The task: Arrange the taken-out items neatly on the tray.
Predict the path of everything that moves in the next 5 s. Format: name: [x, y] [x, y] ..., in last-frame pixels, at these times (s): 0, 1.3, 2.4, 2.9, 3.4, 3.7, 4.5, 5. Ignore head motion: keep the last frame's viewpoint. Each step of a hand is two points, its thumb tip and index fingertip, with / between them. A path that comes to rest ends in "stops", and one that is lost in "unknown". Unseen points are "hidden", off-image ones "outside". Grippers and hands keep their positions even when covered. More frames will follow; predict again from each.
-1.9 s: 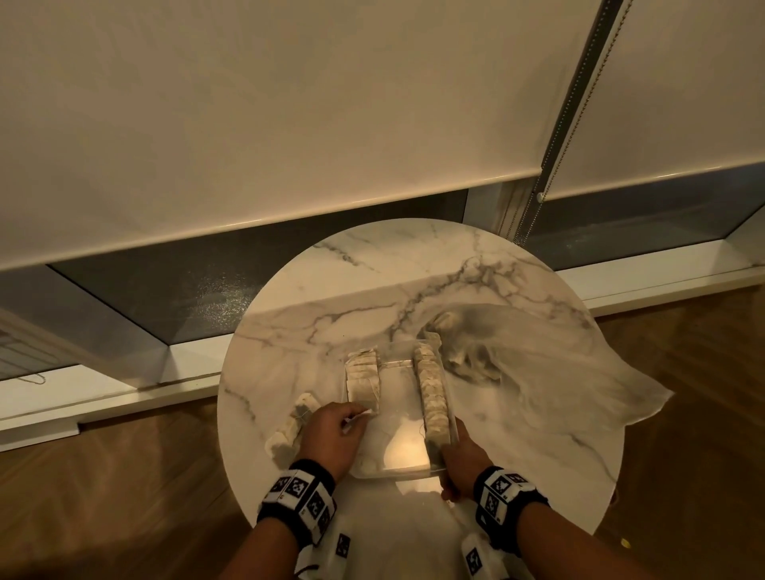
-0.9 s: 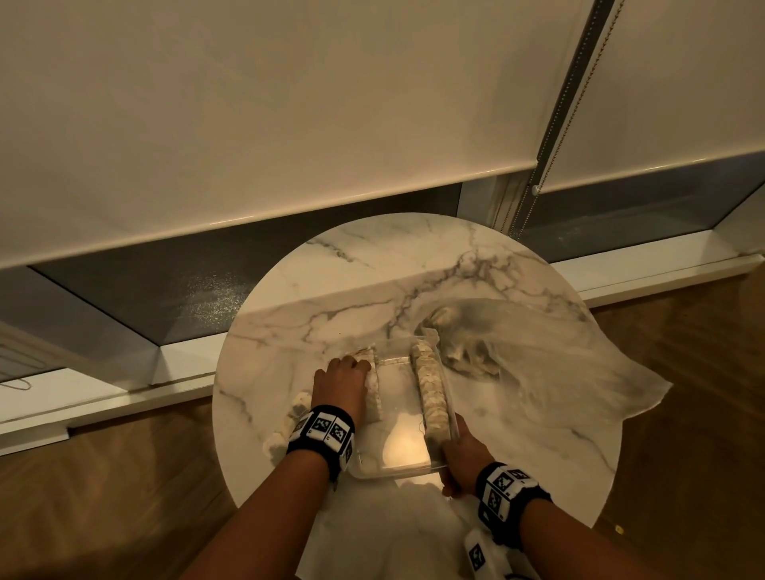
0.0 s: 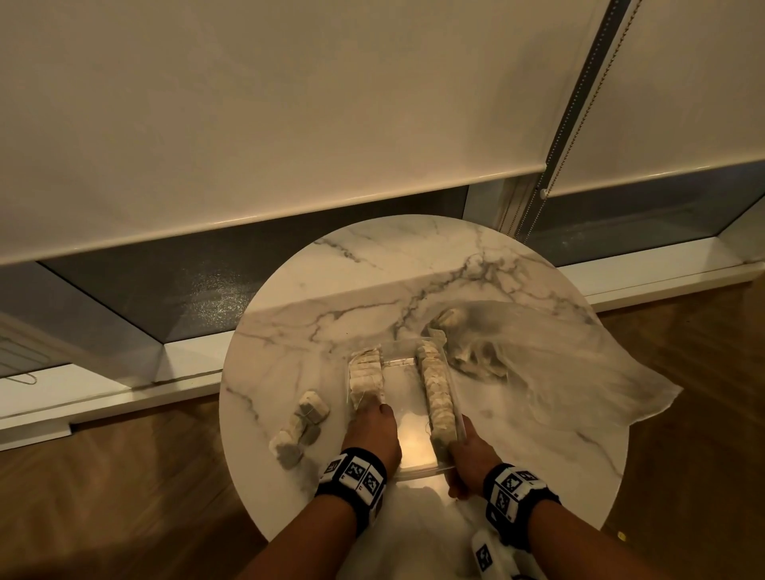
small white sachet: [285, 448] [281, 429] [295, 448] [334, 402] [421, 427] [431, 435] [403, 377] [406, 357]
left hand: [385, 428]/[382, 410] [289, 431]/[286, 426] [308, 458]/[291, 451] [335, 412]/[337, 408] [421, 436]/[420, 429] [432, 440]/[433, 438] [406, 375]/[402, 377] [407, 357]/[399, 363]
right hand: [449, 442]/[449, 412] [446, 446]/[449, 411] [441, 438]/[448, 409] [446, 443]/[449, 410] [447, 423]/[452, 415] [465, 419]/[442, 465] [436, 440]/[455, 415] [433, 435]/[451, 411]

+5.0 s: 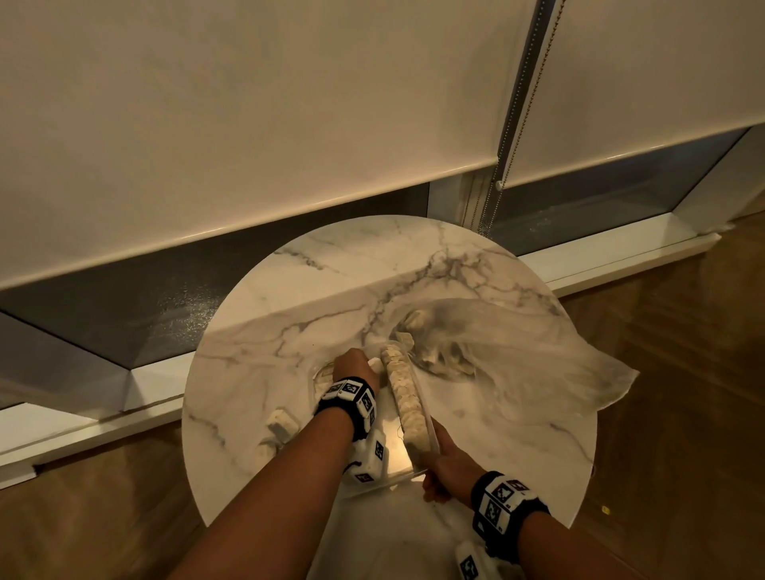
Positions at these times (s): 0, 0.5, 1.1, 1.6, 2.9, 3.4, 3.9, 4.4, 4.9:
small white sachet: [374, 365] [372, 357] [373, 354] [357, 362] stops
small white sachet: [265, 454] [265, 454] [265, 454] hidden [262, 451] [376, 510] [390, 499] [402, 491] [387, 482]
left hand: [374, 364]/[367, 371] [371, 354]/[357, 363] [381, 363]/[384, 369] [276, 448]/[272, 449] [248, 449]/[255, 451] [360, 443]/[338, 429] [396, 504]/[397, 502] [415, 550]/[414, 524] [388, 470]/[391, 464]

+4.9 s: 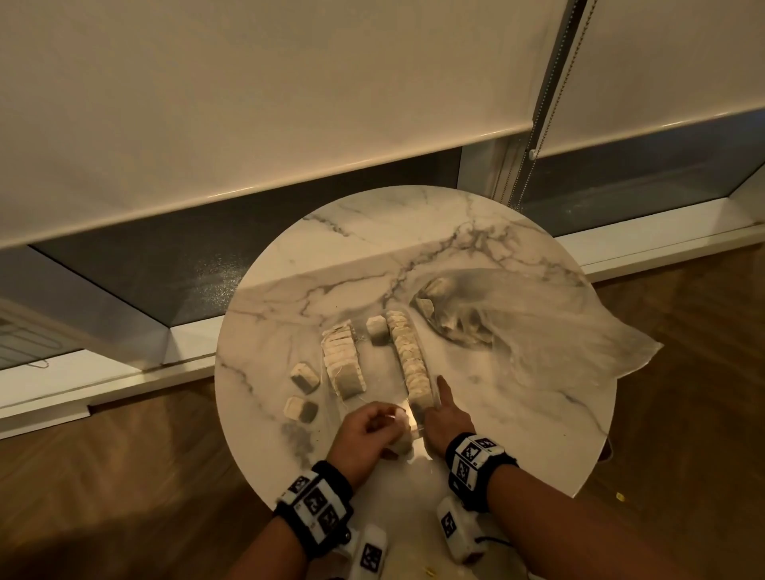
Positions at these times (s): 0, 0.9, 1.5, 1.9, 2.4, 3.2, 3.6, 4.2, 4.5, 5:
small white sachet: [399, 431] [382, 353] [382, 338] [379, 325] stops
small white sachet: [300, 410] [300, 410] [300, 410] hidden hidden [295, 385] [294, 394] [293, 408] [329, 391] [370, 390]
left hand: [401, 419]/[404, 414] [385, 352]/[384, 355] [373, 337]/[374, 346] [372, 324]/[368, 334] [375, 320]/[369, 331] [307, 391]/[305, 377] [310, 404]/[303, 390] [305, 402]/[299, 407] [348, 389]/[331, 367] [382, 404]/[364, 373]
right hand: [423, 406]/[441, 375] [417, 396]/[444, 384] [424, 397]/[439, 372] [424, 396]/[438, 371] [421, 396]/[436, 373] [412, 392]/[428, 404] [409, 392]/[428, 404] [423, 377]/[452, 357] [405, 364]/[408, 349] [371, 389]/[371, 395]

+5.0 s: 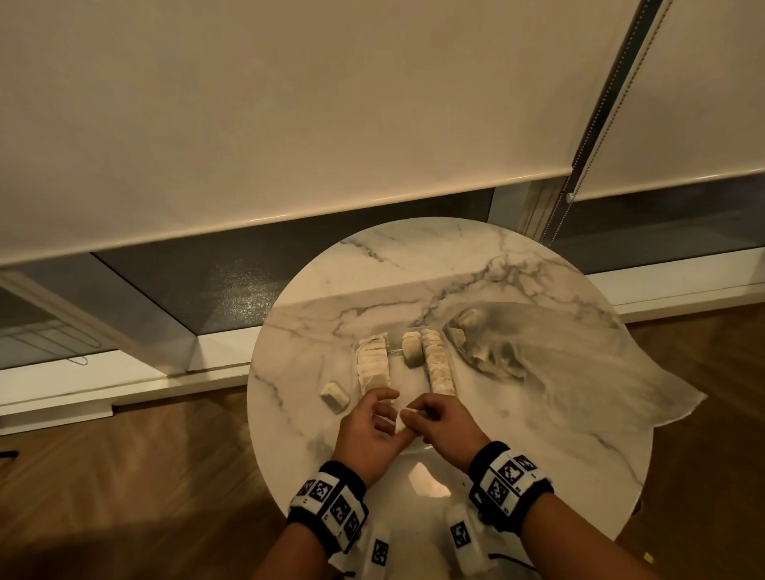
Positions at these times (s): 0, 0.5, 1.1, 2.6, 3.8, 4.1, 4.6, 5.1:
small white sachet: [406, 415] [435, 390] [420, 384] [407, 353] stops
small white sachet: [335, 396] [335, 396] [335, 396] [335, 396] [326, 378] [329, 389] [376, 360] [406, 368]
left hand: [416, 430]/[399, 397] [350, 427]/[327, 405] [352, 426]/[336, 417] [356, 414]/[330, 400] [340, 394]/[332, 380] [333, 389]/[328, 393] [366, 363]/[373, 364] [398, 359]/[398, 360]
right hand: [404, 414]/[404, 420] [441, 388]/[436, 372] [420, 380]/[416, 363] [413, 339]/[410, 339] [402, 373]/[408, 358] [395, 376]/[391, 369] [383, 372]/[385, 371] [451, 376]/[459, 355]

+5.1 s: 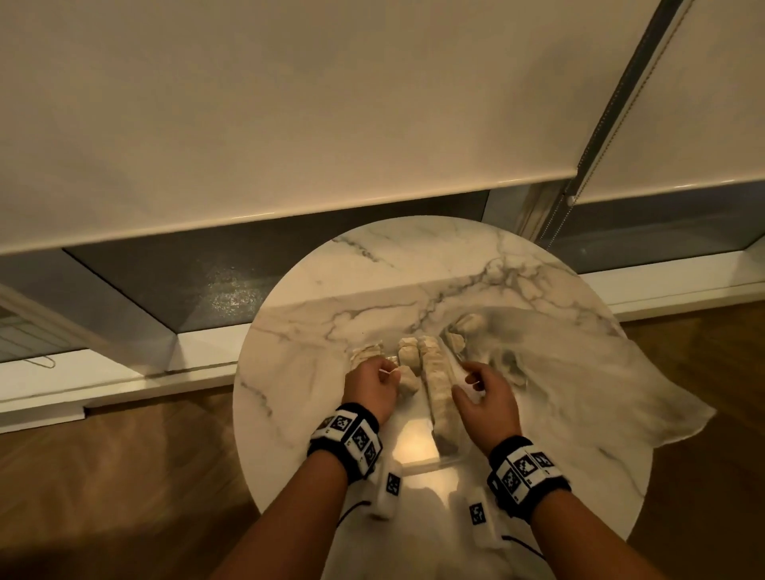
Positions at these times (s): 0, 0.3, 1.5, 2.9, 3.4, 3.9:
small white sachet: [406, 379] [412, 369] [413, 370] [412, 370] [417, 373] [423, 376]
left hand: [398, 369]/[397, 369] [407, 366]/[410, 368] [411, 375]/[400, 374] [414, 372]/[397, 364] [460, 382]/[452, 378] [624, 469]/[596, 402]
right hand: [453, 386]/[461, 364] [454, 423]/[462, 388] [450, 432]/[457, 398] [451, 433]/[457, 399] [475, 416]/[472, 406] [647, 436]/[639, 435]

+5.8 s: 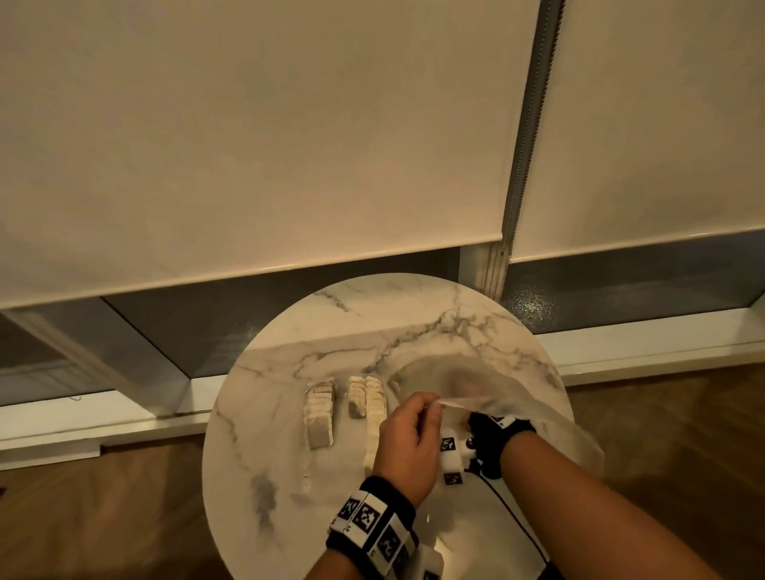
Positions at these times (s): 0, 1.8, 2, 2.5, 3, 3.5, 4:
translucent plastic bag: [484, 407] [477, 409] [476, 405] [469, 380] [437, 411] stops
bunch of white sachets: hidden [462, 448] [466, 450] [487, 411] [451, 360] [359, 351] [245, 417]
left hand: [437, 402]/[447, 410] [437, 410]/[470, 432] [446, 404]/[462, 420] [480, 388]/[478, 402] [443, 437]/[454, 439] [362, 417]/[382, 425] [256, 417]/[285, 420]
right hand: [451, 410]/[454, 411] [451, 416]/[458, 413] [468, 414]/[461, 425] [491, 382]/[488, 378] [452, 333]/[446, 324] [353, 319]/[346, 312] [237, 390]/[232, 386]

